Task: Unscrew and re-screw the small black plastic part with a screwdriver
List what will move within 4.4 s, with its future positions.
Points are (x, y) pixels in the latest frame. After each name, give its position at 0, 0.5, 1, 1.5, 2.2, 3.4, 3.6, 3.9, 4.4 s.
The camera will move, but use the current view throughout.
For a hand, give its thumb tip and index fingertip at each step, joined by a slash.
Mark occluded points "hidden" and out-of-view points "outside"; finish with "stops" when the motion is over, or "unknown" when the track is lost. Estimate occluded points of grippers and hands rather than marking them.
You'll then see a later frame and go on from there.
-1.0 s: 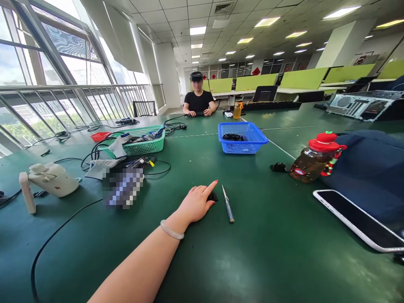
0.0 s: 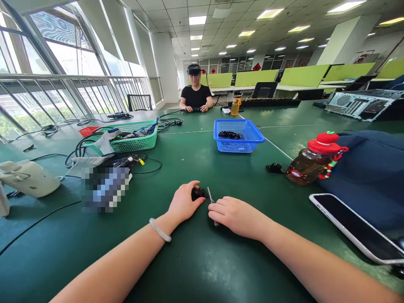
slim screwdriver: (213, 206) (216, 207) (220, 205) (215, 209) (217, 211) (217, 210) (219, 212) (220, 216) (219, 212)
left hand: (202, 197)/(200, 183) (203, 198)/(206, 188) (203, 197)/(206, 187) (201, 197)/(203, 189) (202, 196)/(205, 188) (202, 197)/(205, 188) (204, 199)/(207, 190) (204, 197)/(204, 190) (201, 196)/(204, 188)
right hand: (217, 216)/(217, 217) (220, 212)/(216, 210) (221, 205)/(217, 205) (218, 213)/(212, 212) (209, 219)/(215, 215) (212, 212)/(215, 215) (212, 214)/(217, 217) (213, 217)/(221, 221) (212, 214)/(218, 217)

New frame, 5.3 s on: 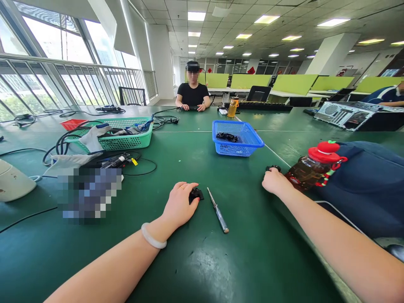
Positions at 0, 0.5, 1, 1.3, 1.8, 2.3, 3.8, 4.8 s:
small black plastic part: (273, 169) (266, 166) (260, 162) (257, 160) stops
dark smartphone: (92, 194) (92, 194) (92, 194) (92, 194) (92, 194) (92, 194) (184, 178) (302, 180)
left hand: (196, 197)/(198, 185) (197, 199)/(200, 188) (197, 199)/(200, 188) (197, 199)/(201, 189) (197, 199)/(201, 188) (197, 199)/(200, 187) (185, 197)/(171, 164) (209, 218)/(208, 191)
right hand: (269, 181)/(267, 177) (265, 168)/(267, 164) unknown

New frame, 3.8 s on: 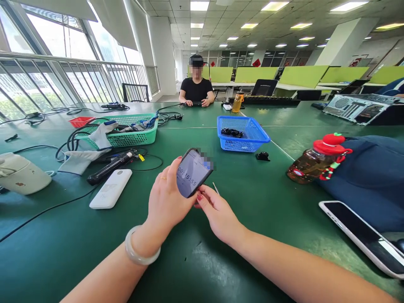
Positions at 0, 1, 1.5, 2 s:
dark smartphone: (193, 173) (309, 175) (305, 177) (299, 177)
left hand: (193, 191)/(179, 159) (216, 210)/(215, 185) (210, 205)/(213, 184) (209, 205)/(213, 185)
right hand: (195, 193)/(187, 187) (313, 167)/(314, 172) (310, 171)/(309, 175) (304, 168)/(306, 169)

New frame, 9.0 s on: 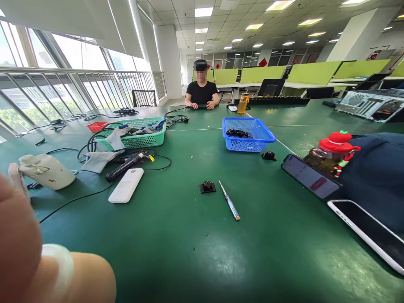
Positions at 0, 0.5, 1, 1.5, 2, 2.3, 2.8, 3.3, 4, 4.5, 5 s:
white power bank: (127, 185) (127, 185) (127, 185) (127, 185) (127, 185) (127, 185) (127, 185) (131, 184) (131, 173) (136, 175) (137, 175)
black cable with yellow tag: (158, 161) (158, 161) (158, 161) (158, 161) (158, 161) (158, 161) (158, 161) (158, 161) (164, 147) (177, 167) (177, 161)

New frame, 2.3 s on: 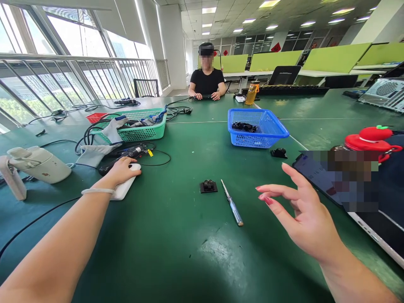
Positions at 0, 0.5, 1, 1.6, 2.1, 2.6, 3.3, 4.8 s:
white power bank: (126, 182) (126, 182) (126, 180) (124, 170) (130, 172) (131, 172) (130, 172) (120, 185)
black cable with yellow tag: (157, 156) (157, 156) (157, 156) (162, 141) (176, 163) (175, 157) (170, 160) (155, 160)
left hand: (140, 170)/(137, 162) (142, 168)/(136, 161) (138, 176)/(118, 168) (136, 178)/(113, 160) (136, 180)/(123, 161) (133, 181)/(121, 161) (134, 182)/(121, 161) (160, 179)/(157, 164)
right hand: (268, 197)/(278, 167) (265, 198)/(268, 174) (238, 210)/(227, 194) (131, 156)/(130, 151) (131, 155)/(126, 158) (138, 144)/(132, 145) (130, 157)/(126, 158) (229, 202)/(232, 199)

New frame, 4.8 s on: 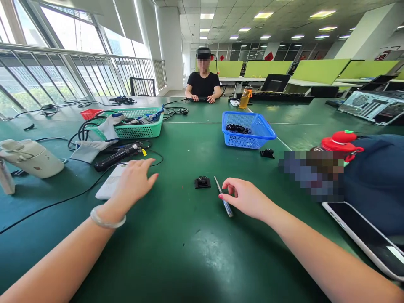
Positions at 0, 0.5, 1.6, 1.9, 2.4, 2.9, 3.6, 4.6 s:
left hand: (156, 174)/(154, 160) (204, 186)/(207, 175) (209, 187)/(211, 178) stops
right hand: (220, 195)/(223, 193) (226, 199)/(225, 194) (228, 199)/(223, 199) (223, 206)/(220, 204) (222, 205)/(219, 203) (218, 209)/(214, 209) (222, 207)/(220, 206) (224, 206)/(221, 205)

